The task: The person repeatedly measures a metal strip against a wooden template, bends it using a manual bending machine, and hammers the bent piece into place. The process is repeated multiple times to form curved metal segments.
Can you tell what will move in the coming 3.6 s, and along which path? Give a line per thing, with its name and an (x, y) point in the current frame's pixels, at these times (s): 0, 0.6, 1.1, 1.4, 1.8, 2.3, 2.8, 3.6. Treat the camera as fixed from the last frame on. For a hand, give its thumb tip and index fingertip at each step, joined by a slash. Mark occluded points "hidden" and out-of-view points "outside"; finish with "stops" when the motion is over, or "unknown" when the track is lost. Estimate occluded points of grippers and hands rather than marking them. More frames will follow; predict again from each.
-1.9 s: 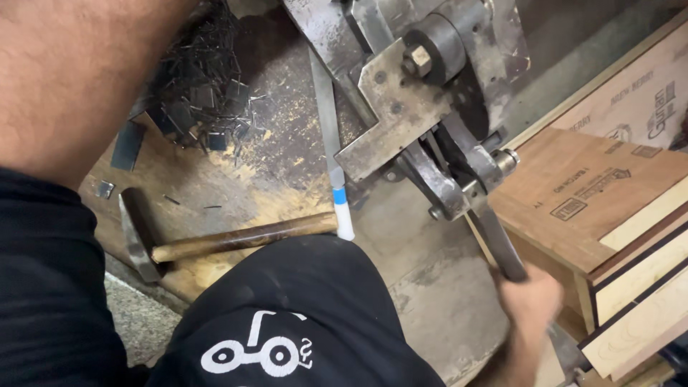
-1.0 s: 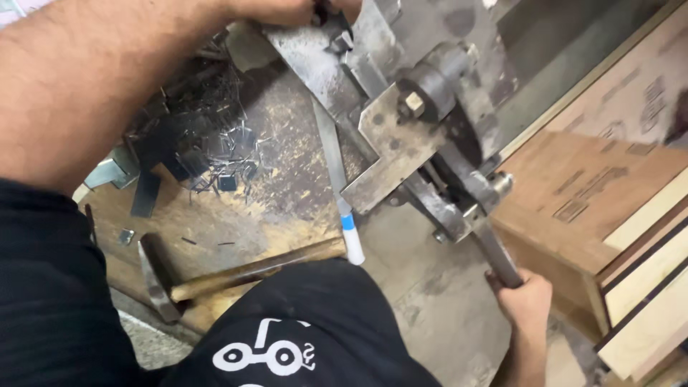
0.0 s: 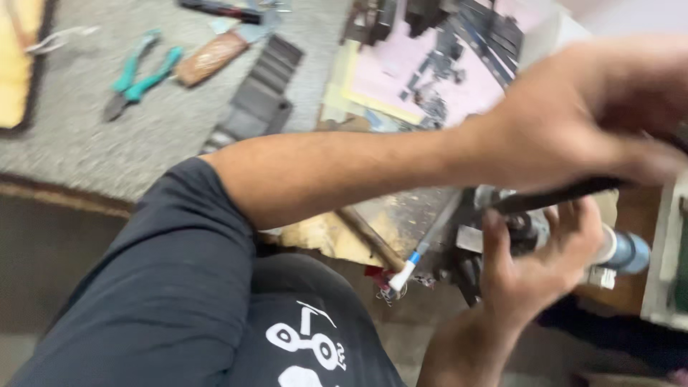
thin steel strip with curved end: (559, 195) (257, 56) outside outside outside outside outside (364, 95)
left hand: (651, 181)/(686, 122) (46, 73)/(11, 33) (36, 38)/outside (40, 36)/outside (45, 36)/outside (42, 31)/outside (1, 28)/outside (277, 137)/(274, 119)
right hand: (492, 219)/(574, 203) (172, 19)/outside (135, 3)/outside (135, 1)/outside outside outside outside (411, 147)/(451, 130)

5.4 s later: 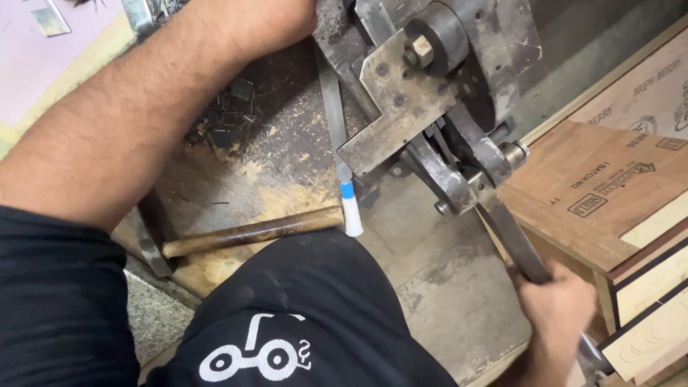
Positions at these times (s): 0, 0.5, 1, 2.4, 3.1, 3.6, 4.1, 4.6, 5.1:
bending machine's steel lever handle: (529, 263) (523, 260) (517, 254) outside hidden hidden hidden hidden hidden
right hand: (504, 260)/(531, 264) (499, 254)/(520, 258) (494, 257)/(513, 261) outside outside outside outside outside outside

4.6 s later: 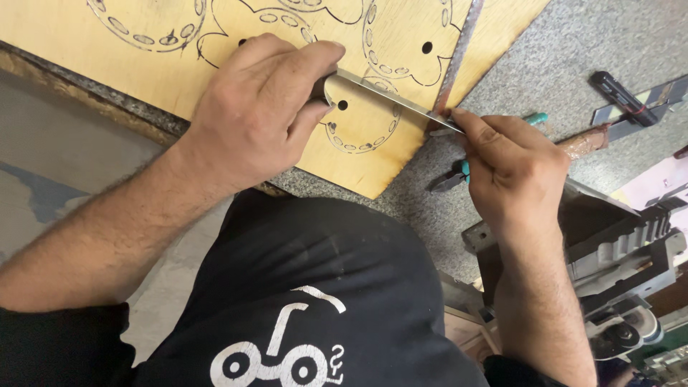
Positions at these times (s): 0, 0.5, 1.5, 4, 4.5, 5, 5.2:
thin steel strip with curved end: (478, 140) (487, 138) (485, 152) hidden hidden (594, 286) (602, 285)
left hand: (322, 107)/(328, 60) (327, 106)/(334, 59) (324, 135)/(313, 70) unknown
right hand: (465, 134)/(459, 114) (472, 129)/(464, 114) (474, 160)/(482, 131) (400, 380)/(396, 385) (398, 379)/(393, 386) stops

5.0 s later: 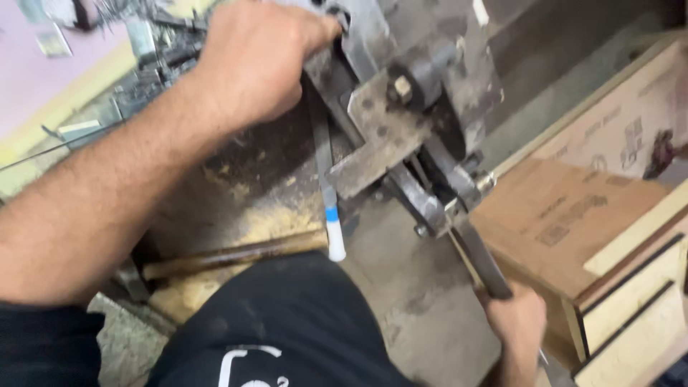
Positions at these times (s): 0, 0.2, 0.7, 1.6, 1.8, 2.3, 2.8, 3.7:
thin steel strip with curved end: (91, 133) (94, 108) (106, 36) hidden outside outside outside outside
left hand: (297, 56)/(342, 23) (294, 62)/(344, 28) (294, 55)/(356, 29) unknown
right hand: (473, 282)/(492, 287) (476, 284)/(492, 286) (471, 278)/(486, 285) outside outside outside outside outside

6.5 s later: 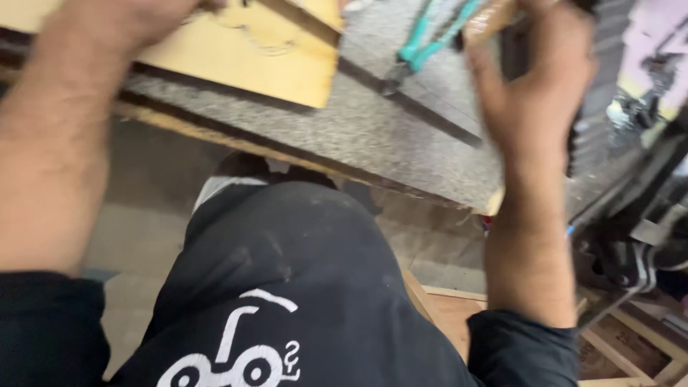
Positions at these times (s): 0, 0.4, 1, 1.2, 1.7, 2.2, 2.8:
thin steel strip with curved end: hidden (341, 30) (340, 27) (340, 17) (341, 26) (344, 33) (402, 102)
right hand: (478, 54)/(517, 10) (357, 38)/(354, 31) (360, 58)/(363, 49) (363, 48)/(367, 44) (367, 57)/(369, 57) (365, 62)/(367, 60) (417, 112)/(426, 116)

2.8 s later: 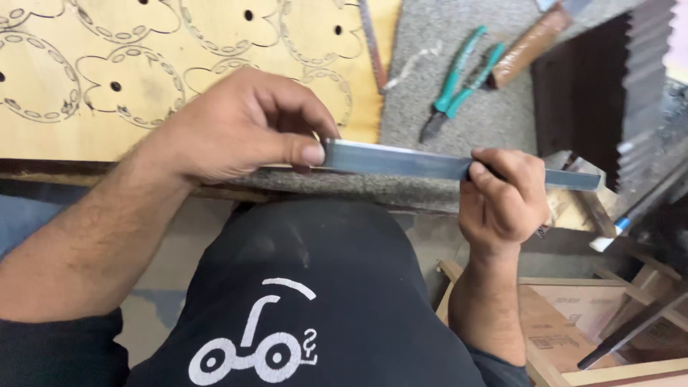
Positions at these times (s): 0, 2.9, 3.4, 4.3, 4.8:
thin steel strip with curved end: (451, 167) hidden hidden outside (495, 170)
bending machine's steel lever handle: (632, 329) (533, 374) (519, 370) hidden hidden
right hand: (465, 163)/(477, 170) (535, 379)/outside (526, 372)/(525, 381) outside (532, 189)/(523, 176)

